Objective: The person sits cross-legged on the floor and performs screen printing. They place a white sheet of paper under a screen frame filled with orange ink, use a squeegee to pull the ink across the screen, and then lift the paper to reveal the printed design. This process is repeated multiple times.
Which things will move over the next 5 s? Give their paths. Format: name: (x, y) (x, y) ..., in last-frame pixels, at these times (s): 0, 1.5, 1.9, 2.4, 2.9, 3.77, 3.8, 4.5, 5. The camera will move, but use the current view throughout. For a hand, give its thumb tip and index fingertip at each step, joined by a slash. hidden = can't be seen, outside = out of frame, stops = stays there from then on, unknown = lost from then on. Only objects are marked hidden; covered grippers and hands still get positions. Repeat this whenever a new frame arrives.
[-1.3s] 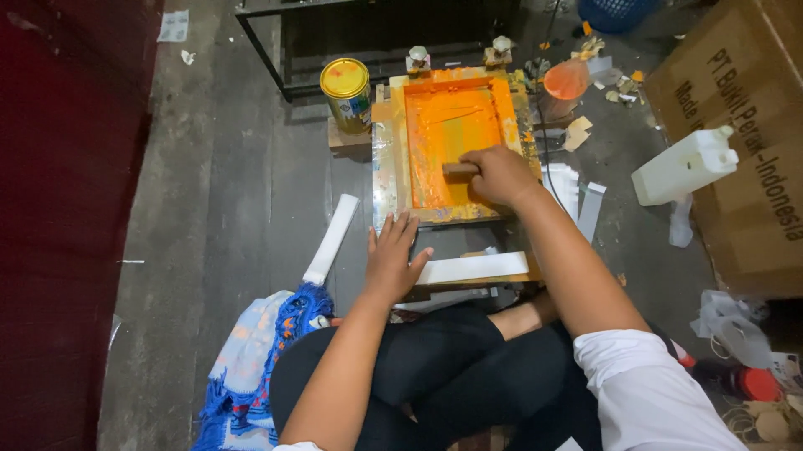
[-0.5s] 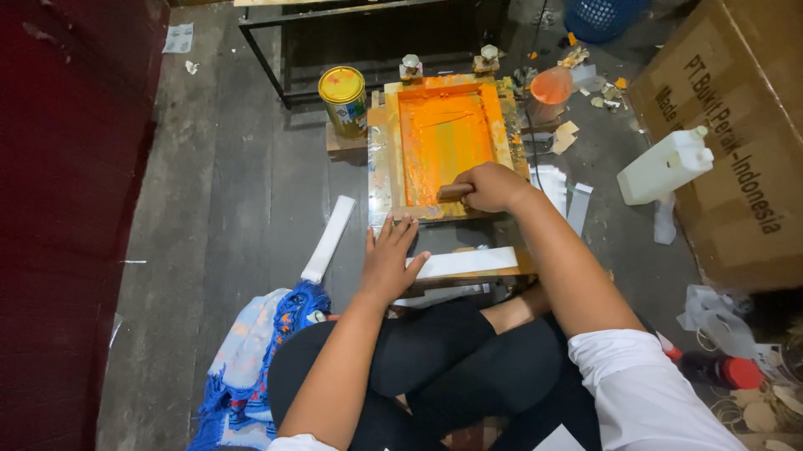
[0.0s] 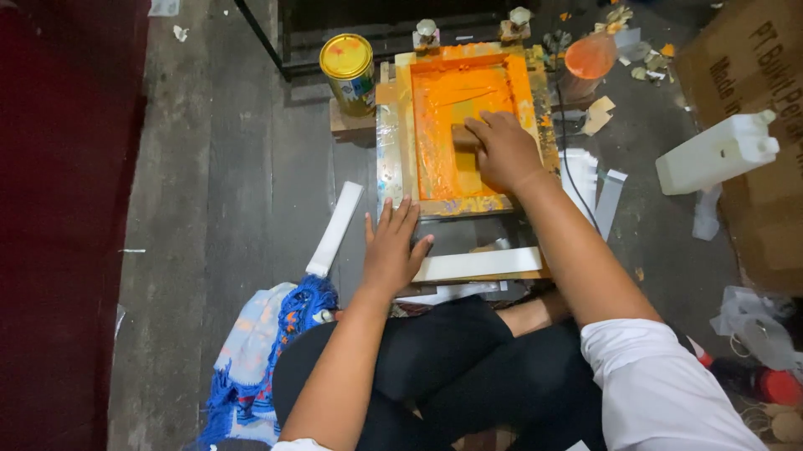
wooden squeegee: (470, 137) (470, 190) (475, 150) (474, 164) (468, 157) (511, 196) (520, 202) (529, 188) (516, 186)
left hand: (431, 238)/(417, 205) (443, 255)/(428, 217) (439, 248)/(422, 214) (438, 245)/(420, 211) (439, 249)/(422, 213) (437, 247)/(419, 212) (437, 248)/(419, 213) (438, 255)/(419, 223) (437, 254)/(423, 227)
right hand: (483, 149)/(469, 123) (487, 197)/(466, 185) (492, 161)/(473, 141) (488, 175)/(470, 151) (484, 167)/(471, 151) (523, 208)/(509, 189) (531, 212)/(517, 192) (524, 209)/(526, 170) (500, 206)/(504, 164)

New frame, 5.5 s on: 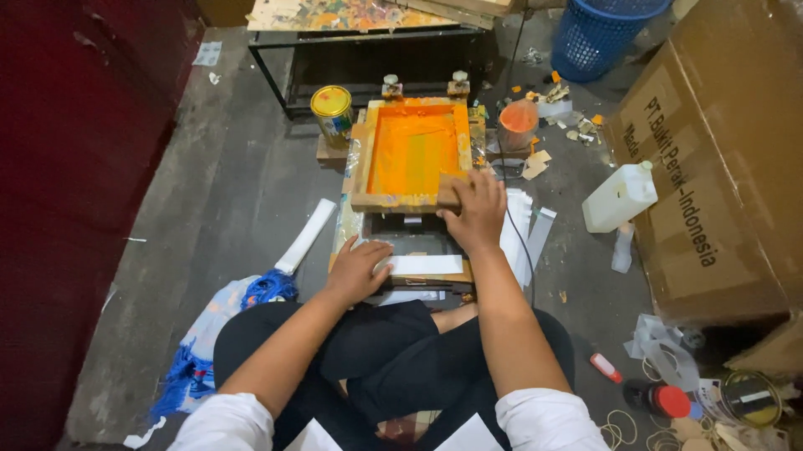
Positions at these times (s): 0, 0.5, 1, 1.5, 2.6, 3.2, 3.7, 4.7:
wooden squeegee: (455, 192) (462, 170) (458, 173) (464, 190) (461, 201) stops
translucent white strip: (413, 220) (407, 220) (401, 220) (396, 238) (409, 243) (427, 246) (412, 226) (366, 235)
left hand: (388, 268)/(391, 250) (413, 230)/(416, 209) (386, 250)/(394, 242) (350, 249)/(349, 240) (354, 251)/(353, 246) (378, 264)/(376, 269) (360, 240)/(357, 247) (365, 242)/(373, 249)
right hand: (443, 212)/(452, 185) (441, 192)/(491, 161) (448, 198)/(483, 163) (451, 208)/(484, 178) (395, 273)/(400, 232) (387, 256)/(399, 278) (425, 214)/(428, 218) (413, 233)/(408, 220)

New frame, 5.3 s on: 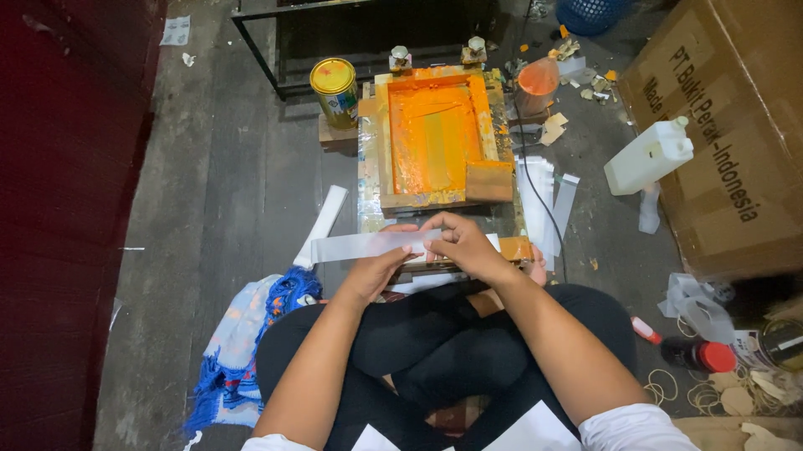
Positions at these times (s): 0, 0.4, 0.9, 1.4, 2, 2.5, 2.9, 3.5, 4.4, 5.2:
translucent white strip: (376, 244) (386, 238) (420, 214) (422, 207) (425, 206) (431, 205) (437, 209) (433, 211) (444, 217) (408, 213)
left hand: (412, 247)/(414, 227) (403, 240)/(401, 220) (382, 226)/(376, 214) (368, 221)/(363, 214) (367, 228)/(368, 213) (378, 230)/(372, 212) (382, 230)/(375, 212) (382, 230)/(373, 212) (389, 231)/(383, 218) (357, 219)/(344, 217)
right hand: (429, 247)/(421, 230) (440, 235)/(435, 222) (467, 209)/(465, 198) (475, 202)/(472, 191) (474, 199)/(478, 190) (481, 197)/(485, 175) (471, 195)/(465, 185) (460, 200)/(456, 203) (446, 217)/(448, 227) (463, 201)/(454, 193)

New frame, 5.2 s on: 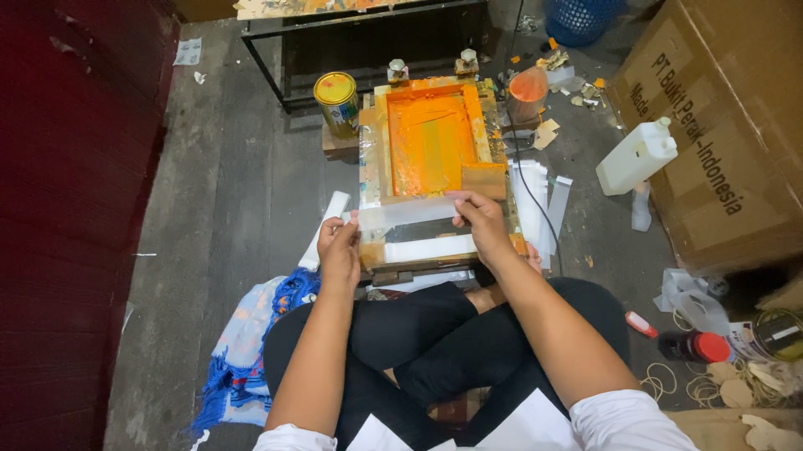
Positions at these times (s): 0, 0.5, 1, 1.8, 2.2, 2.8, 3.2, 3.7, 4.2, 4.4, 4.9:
translucent white strip: (404, 213) (385, 229) (397, 239) (352, 229) (328, 221) (322, 227) (326, 227) (320, 228) (324, 235) stops
left hand: (355, 220)/(344, 219) (394, 232)/(390, 209) (391, 242)/(386, 222) (309, 246)/(309, 240) (302, 252)/(306, 246) (309, 262)/(307, 254) (314, 263)/(308, 254) (320, 259)/(303, 249) (326, 239)/(303, 208) (358, 245)/(334, 204) (374, 266)/(360, 231)
right hand: (456, 200)/(447, 193) (437, 227)/(431, 212) (448, 239)/(443, 230) (399, 216)/(393, 209) (349, 194)/(341, 185) (338, 201)/(333, 199) (343, 210)/(333, 193) (327, 211)/(313, 194) (419, 245)/(394, 218) (478, 242)/(464, 211) (497, 251)/(491, 221)

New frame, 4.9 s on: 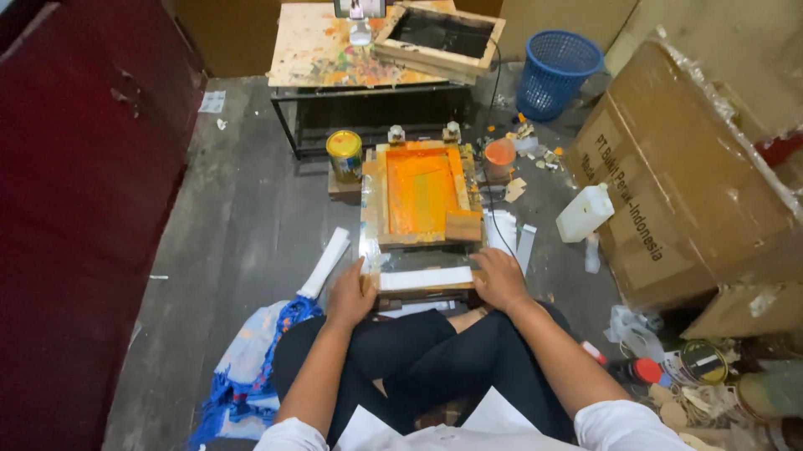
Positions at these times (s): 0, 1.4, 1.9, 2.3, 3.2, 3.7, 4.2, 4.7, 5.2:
left hand: (373, 288)/(362, 259) (385, 293)/(377, 263) (394, 291)/(390, 265) (390, 290)/(390, 276) (387, 287)/(388, 276) (393, 288)/(392, 274) (390, 287)/(393, 272) (389, 285)/(393, 267) (389, 275)/(399, 268)
right hand: (476, 281)/(472, 256) (471, 289)/(465, 257) (462, 278)/(456, 248) (463, 285)/(459, 269) (461, 281)/(457, 272) (466, 282)/(459, 264) stops

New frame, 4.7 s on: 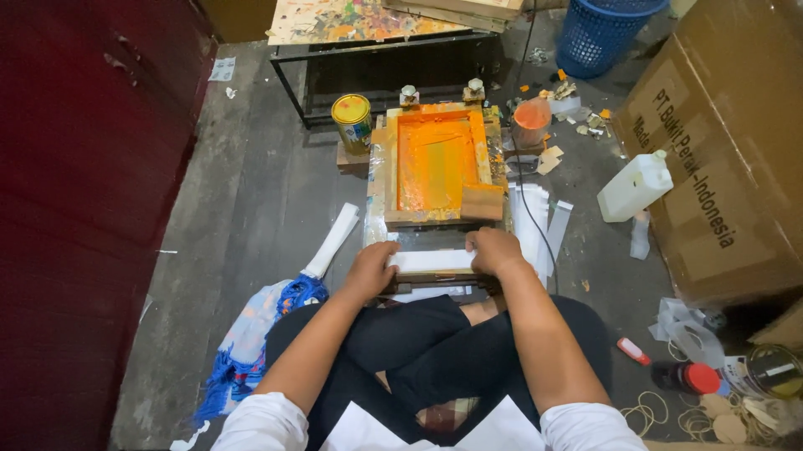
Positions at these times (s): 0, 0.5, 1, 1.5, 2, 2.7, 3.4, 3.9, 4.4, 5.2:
translucent white strip: (433, 261) (436, 256) (435, 253) (437, 257) (439, 262) (439, 261) (429, 214) (450, 227) (446, 224) (419, 219)
left hand: (394, 268)/(398, 249) (392, 258)/(403, 251) (392, 258)/(401, 253) (405, 265)/(406, 243) (409, 273)/(406, 253) (406, 265)/(404, 260) (386, 222)/(380, 238) (408, 237)/(407, 249) (401, 237)/(406, 243) (375, 222)/(379, 223)
right hand: (479, 265)/(472, 250) (480, 264)/(476, 248) (482, 255)/(480, 255) (480, 253)/(476, 245) (480, 255)/(476, 248) (477, 251)/(471, 250) (442, 224)/(446, 223) (426, 240)/(429, 248) (430, 218)/(438, 229) (456, 209)/(450, 206)

